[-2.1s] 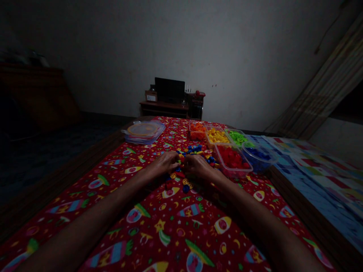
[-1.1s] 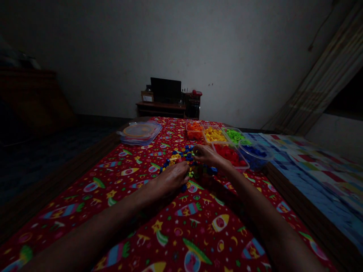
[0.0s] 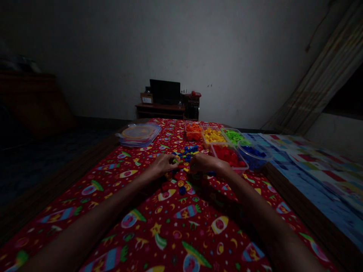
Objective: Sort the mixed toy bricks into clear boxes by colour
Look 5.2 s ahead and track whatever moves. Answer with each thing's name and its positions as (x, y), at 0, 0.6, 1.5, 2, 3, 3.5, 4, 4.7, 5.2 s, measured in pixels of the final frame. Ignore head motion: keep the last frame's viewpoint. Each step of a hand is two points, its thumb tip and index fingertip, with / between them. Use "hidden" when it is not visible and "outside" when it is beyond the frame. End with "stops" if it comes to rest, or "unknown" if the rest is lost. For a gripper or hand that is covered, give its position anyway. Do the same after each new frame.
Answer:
handful of yellow bricks: hidden hidden (186, 164) (220, 132) hidden hidden hidden hidden hidden
left hand: (179, 165)/(177, 166) (177, 161)/(177, 162) (184, 160)/(181, 157) (165, 151)/(167, 156) (165, 154)/(167, 159) (170, 158)/(172, 159) (170, 158)/(170, 157) (169, 166)/(172, 165) (172, 159)/(175, 155)
right hand: (194, 171)/(192, 173) (186, 181)/(182, 179) unknown

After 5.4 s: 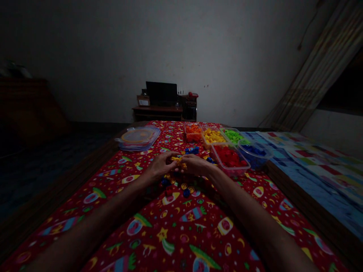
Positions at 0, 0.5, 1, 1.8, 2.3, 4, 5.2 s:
handful of yellow bricks: (180, 162) (184, 164) (207, 135) (209, 136) hidden hidden hidden
left hand: (177, 162)/(180, 156) (180, 166)/(183, 153) (161, 158)/(166, 149) (159, 161)/(166, 158) (165, 161)/(170, 159) unknown
right hand: (178, 162)/(177, 164) (176, 157)/(173, 157) (198, 139)/(201, 138) (204, 127)/(203, 128) (198, 161)/(194, 162) unknown

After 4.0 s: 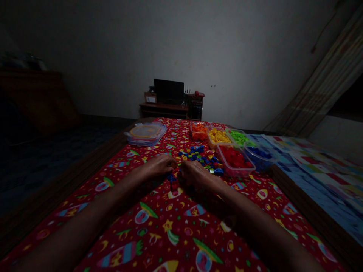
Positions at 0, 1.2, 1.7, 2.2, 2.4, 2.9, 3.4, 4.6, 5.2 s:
pile of mixed toy bricks: (194, 160) (194, 160) (194, 160) (194, 160) (194, 160) (194, 160) (197, 164) (197, 161) (204, 158)
handful of yellow bricks: hidden (187, 164) (213, 138) (217, 133) hidden hidden hidden hidden hidden

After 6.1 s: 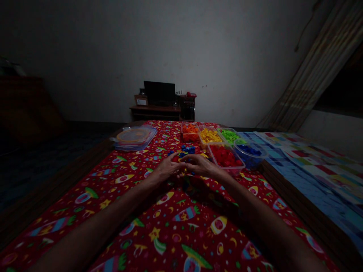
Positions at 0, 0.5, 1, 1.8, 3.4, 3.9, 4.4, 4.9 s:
handful of red bricks: (183, 165) (216, 148) hidden hidden hidden hidden hidden hidden
handful of red bricks: hidden hidden hidden hidden (197, 148) (225, 150) hidden hidden
left hand: (186, 163)/(180, 153) (185, 164)/(188, 162) (179, 168)/(185, 164) (174, 172)/(175, 169) (166, 149)/(168, 149) (168, 162)/(170, 161) (164, 164)/(160, 166) (168, 167)/(161, 171)
right hand: (185, 166)/(182, 165) (214, 144)/(213, 142) (198, 168)/(201, 170) (193, 166)/(192, 166) (190, 141)/(193, 149) (222, 143)/(226, 147) (198, 145)/(198, 149) (177, 160)/(176, 161)

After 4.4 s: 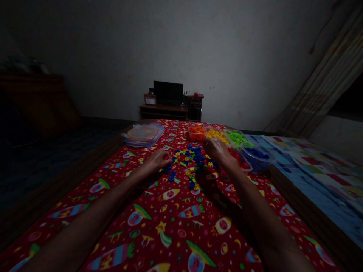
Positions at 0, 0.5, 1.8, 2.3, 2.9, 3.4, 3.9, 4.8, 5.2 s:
handful of red bricks: hidden hidden hidden (181, 162) (209, 141) hidden hidden hidden hidden
left hand: (171, 161)/(167, 163) (175, 164)/(168, 168) (173, 155)/(172, 155) (179, 157)/(182, 144) (172, 150)/(171, 144) (168, 157)/(171, 154) (169, 158)/(173, 156) (170, 159)/(173, 158) (170, 158)/(173, 154)
right hand: (206, 145)/(205, 149) (184, 159)/(183, 159) (187, 148)/(185, 150) (177, 150)/(177, 155) (206, 137)/(207, 142) (232, 137)/(230, 141) (204, 148)/(198, 146) (227, 139)/(222, 135) (194, 146)/(194, 142)

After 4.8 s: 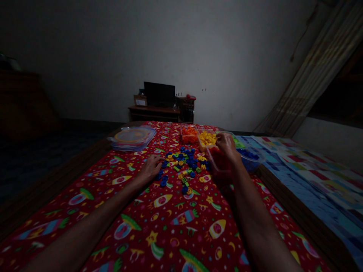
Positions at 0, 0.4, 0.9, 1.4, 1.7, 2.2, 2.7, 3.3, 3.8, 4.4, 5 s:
pile of mixed toy bricks: (183, 166) (183, 166) (183, 163) (175, 169) (174, 168) (175, 169) stops
small bunch of toy bricks: hidden hidden hidden hidden hidden hidden hidden hidden hidden (172, 157) (211, 142)
left hand: (161, 163)/(165, 161) (162, 162)/(164, 158) (165, 161)/(168, 160) (160, 159)/(164, 153) (165, 165)/(170, 164) (161, 160)/(167, 156) (166, 162)/(170, 158) (166, 164)/(168, 164) (169, 165)/(172, 163) (171, 160)/(169, 150) (170, 157)/(170, 155)
right hand: (219, 141)/(214, 137) (187, 149)/(186, 145) (159, 184)/(161, 175) (189, 159)/(194, 160) (190, 163)/(187, 164) (187, 148)/(186, 149) (180, 156)/(178, 156) (186, 161)/(181, 161) (186, 162)/(182, 164) (179, 161)/(174, 159) (209, 144)/(209, 146)

